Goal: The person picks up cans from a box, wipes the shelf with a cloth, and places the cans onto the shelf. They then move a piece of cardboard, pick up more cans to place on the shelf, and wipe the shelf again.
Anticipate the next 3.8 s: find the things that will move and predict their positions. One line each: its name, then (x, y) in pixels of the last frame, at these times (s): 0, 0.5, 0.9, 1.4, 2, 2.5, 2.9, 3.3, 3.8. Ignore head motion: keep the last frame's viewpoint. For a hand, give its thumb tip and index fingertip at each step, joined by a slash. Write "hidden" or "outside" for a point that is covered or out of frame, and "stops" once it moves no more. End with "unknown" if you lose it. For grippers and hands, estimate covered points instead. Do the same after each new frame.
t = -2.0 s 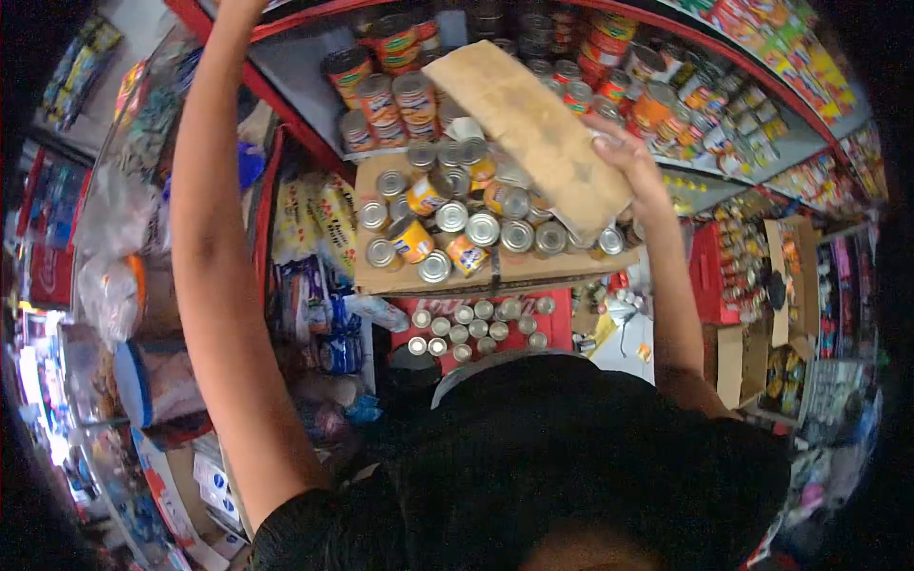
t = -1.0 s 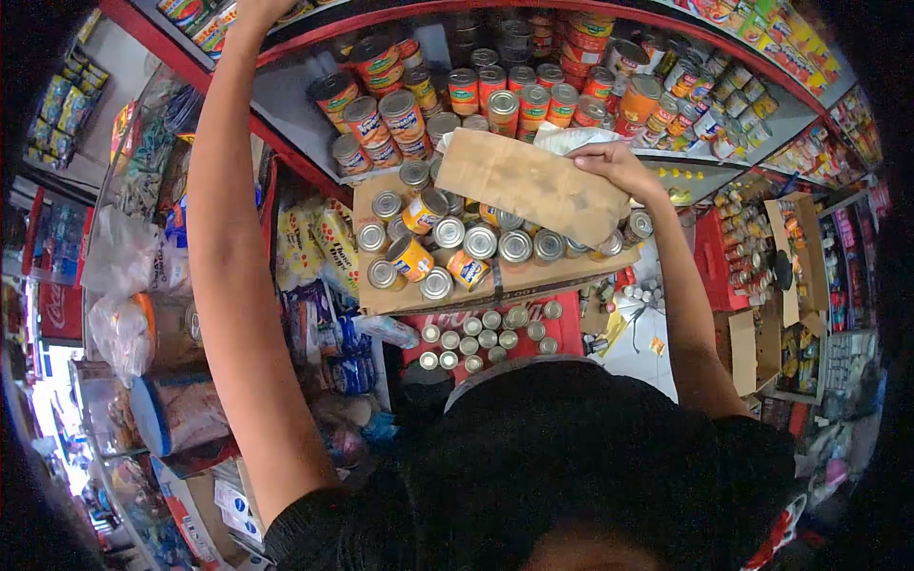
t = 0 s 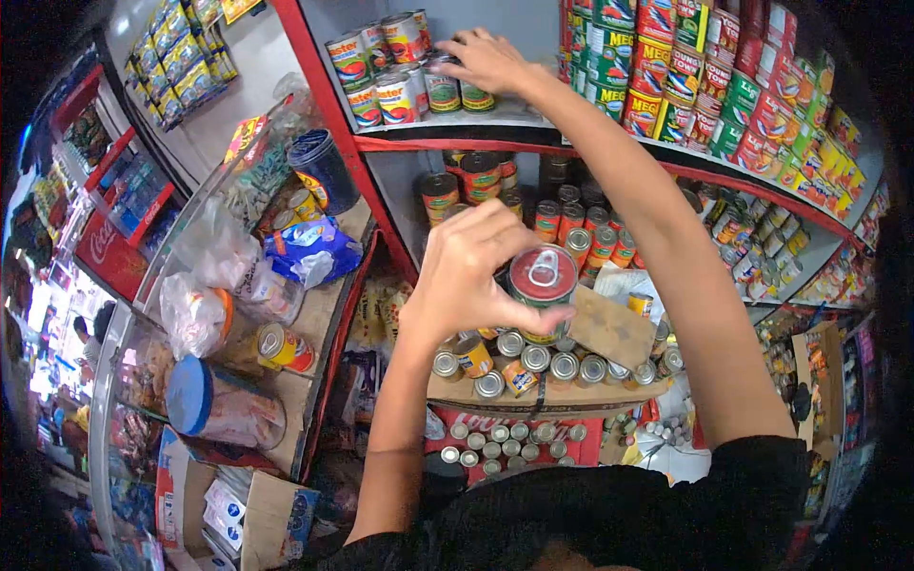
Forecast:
green cans with red lids: (543, 288) (509, 302) (490, 316) (489, 329) (525, 339) (710, 441) (675, 456) (624, 431) (610, 427)
green cans with red lids: (458, 86) (454, 90) (459, 90) (460, 88) (475, 78) (765, 355) (696, 447) (636, 442) (636, 425)
left hand: (557, 304)/(534, 249) (517, 311)/(498, 263) (507, 326)/(479, 282) (500, 338)/(476, 294) (536, 351)/(512, 306) (710, 459)/(715, 420) (690, 453)/(676, 445) (634, 420)/(619, 419) (621, 412)/(608, 414)
right hand: (438, 68)/(442, 42) (429, 89)/(427, 63) (426, 84)/(429, 53) (438, 91)/(436, 58) (459, 58)/(471, 28) (781, 346)/(793, 331) (706, 431)/(710, 437) (645, 432)/(647, 439) (635, 418)/(644, 420)

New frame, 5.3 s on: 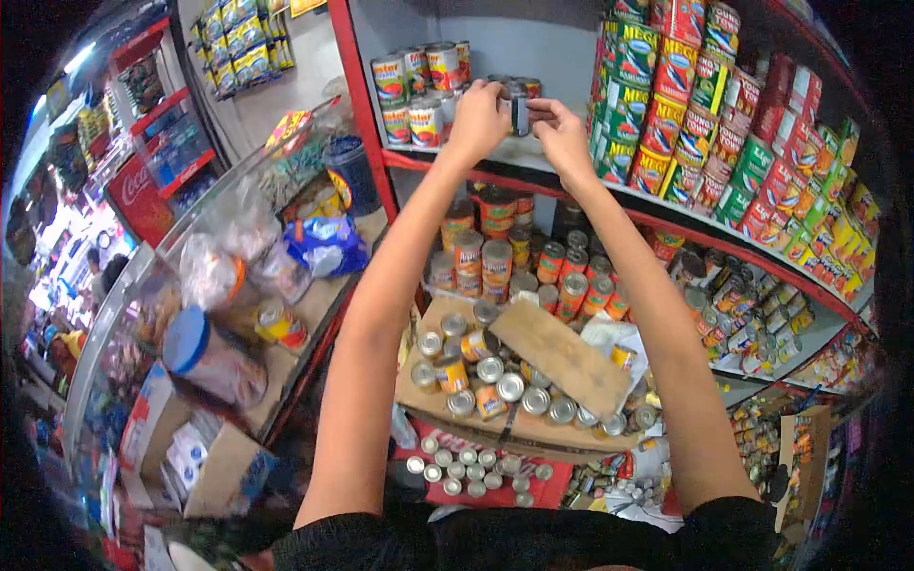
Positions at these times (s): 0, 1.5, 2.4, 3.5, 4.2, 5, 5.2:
green cans with red lids: hidden (484, 121) (639, 373) (589, 480) hidden hidden hidden
green cans with red lids: (520, 116) (532, 117) (699, 361) (593, 490) hidden hidden hidden
left hand: (503, 102)/(500, 94) (505, 106)/(495, 90) (649, 393)/(669, 336) (595, 483)/(594, 470) (612, 477)/(611, 479) (632, 427)/(637, 408) (609, 364)/(611, 340)
right hand: (536, 122)/(529, 105) (520, 103)/(518, 82) (691, 363)/(727, 317) (598, 476)/(608, 472) (608, 488)/(614, 483) (630, 439)/(644, 415) (609, 375)/(620, 345)

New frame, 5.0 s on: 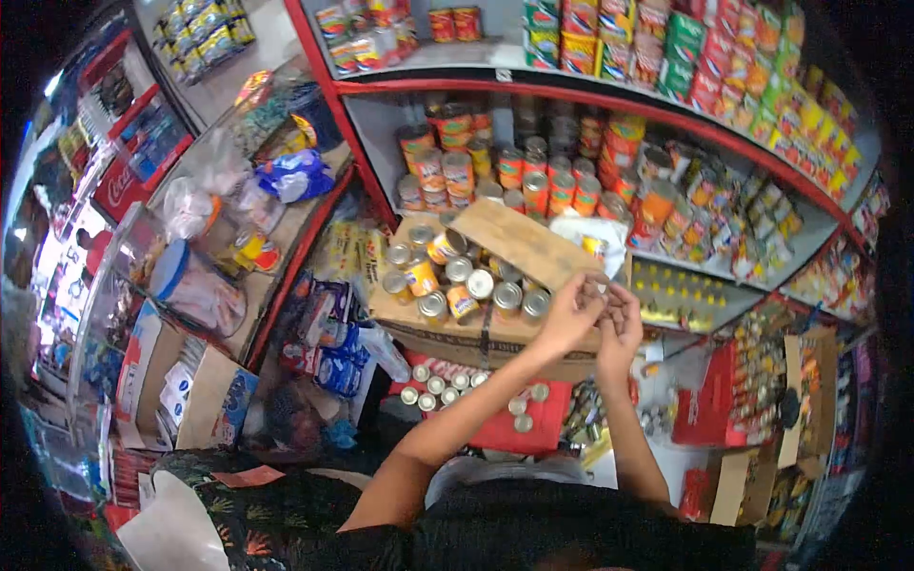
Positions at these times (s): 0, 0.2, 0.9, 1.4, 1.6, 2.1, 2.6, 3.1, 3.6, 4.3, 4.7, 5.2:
pair of red and yellow cans: (454, 24) (454, 24) (454, 24) (457, 22) (459, 4) (464, 104) (639, 290) (695, 325) (699, 333) (693, 339) (694, 364) (702, 398)
left hand: (603, 301)/(605, 281) (553, 218)/(551, 195) (475, 6)/outside (482, 21)/(451, 5) (478, 4)/outside (454, 100)/(441, 73) (564, 242)/(619, 251) (639, 288)/(676, 282) (646, 299)/(673, 286) (610, 287)/(672, 296) (676, 339)/(670, 326) (693, 375)/(690, 389)
right hand: (604, 317)/(614, 287) (558, 232)/(562, 199) (472, 73)/(476, 66) (471, 70)/(476, 64) (468, 72)/(477, 66) (538, 135)/(539, 115) (681, 309)/(684, 285) (723, 345)/(730, 320) (726, 353)/(734, 328) (724, 357)/(730, 333) (681, 407)/(711, 351) (694, 414)/(710, 389)

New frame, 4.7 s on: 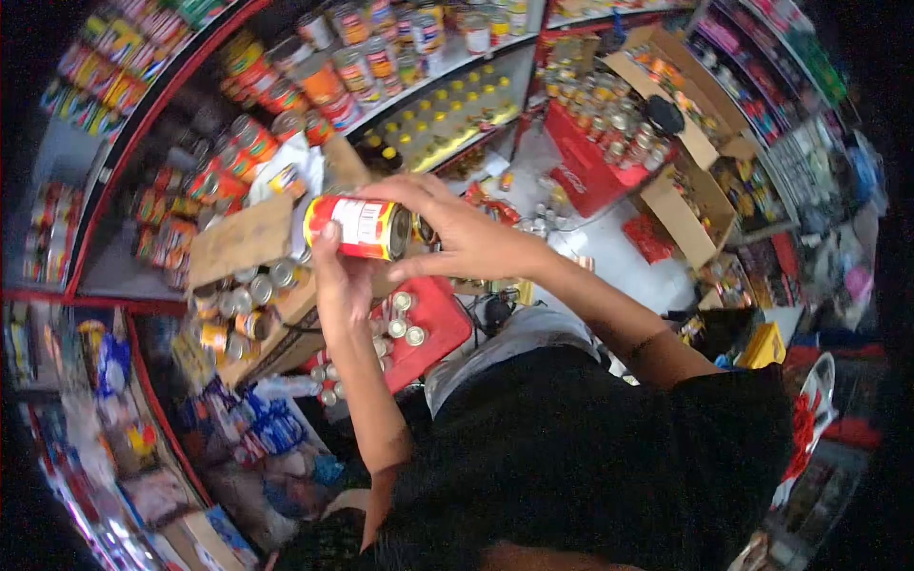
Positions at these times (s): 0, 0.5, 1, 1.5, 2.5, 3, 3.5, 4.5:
pair of red and yellow cans: (357, 228) (491, 204) (592, 179) (635, 82) (625, 110) (627, 85) hidden hidden
left hand: (326, 220)/(343, 198) (460, 192)/(484, 200) (490, 225)/(492, 227) (433, 319)/(433, 323) (430, 321)/(431, 320) (454, 288)/(457, 291) (498, 189)/(496, 185) (487, 228)/(492, 224)
right hand: (396, 278)/(368, 194) (497, 226)/(498, 185) (607, 173)/(604, 178) (635, 89)/(639, 77) (628, 106)/(631, 91) (592, 152)/(592, 140) (531, 180)/(528, 166) (499, 231)/(502, 230)

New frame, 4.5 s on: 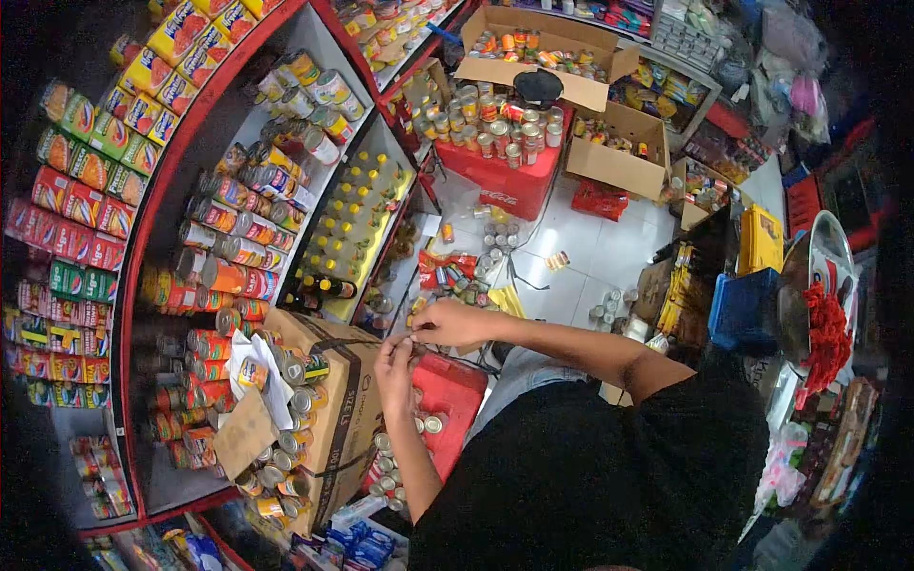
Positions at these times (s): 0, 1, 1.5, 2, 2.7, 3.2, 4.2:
flat cardboard strip: (246, 433) (246, 433) (246, 433) (246, 433) (246, 433) (194, 416) (200, 500)
round black cloth with red trim: hidden (419, 511) (419, 511) (419, 511) (409, 524) (265, 561) hidden
left hand: (405, 341)/(409, 333) (371, 412)/(371, 403) (354, 488)/(353, 477) (428, 500)/(430, 499) (404, 531)/(408, 531) outside (201, 508)/(199, 485)
right hand: (415, 340)/(420, 332) (375, 406)/(381, 403) (361, 481)/(357, 481) (328, 516)/(324, 515) (254, 472)/(236, 472) (207, 420)/(206, 408) (196, 474)/(189, 457)

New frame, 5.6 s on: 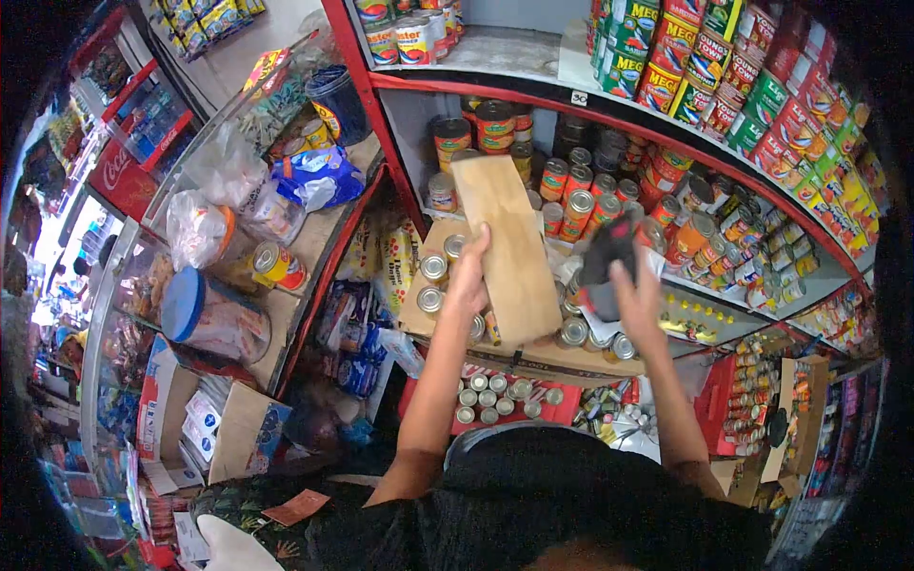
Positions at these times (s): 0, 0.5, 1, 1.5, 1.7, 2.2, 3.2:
flat cardboard strip: (507, 250) (521, 280) (496, 251) (407, 220) stops
round black cloth with red trim: (607, 268) (610, 215) (601, 239) outside (556, 51) (516, 35) (496, 37)
left hand: (492, 230)/(510, 229) (505, 257)/(513, 257) (494, 237)/(473, 204) (389, 124)/(364, 107) (355, 29)/(318, 22) (357, 15)/(321, 13) (356, 16)/(324, 16)
right hand: (611, 267)/(622, 236) (620, 200)/(609, 198) (634, 221)/(609, 201) outside (541, 39)/(542, 40) (524, 34)/(509, 31) (500, 25)/(489, 27)

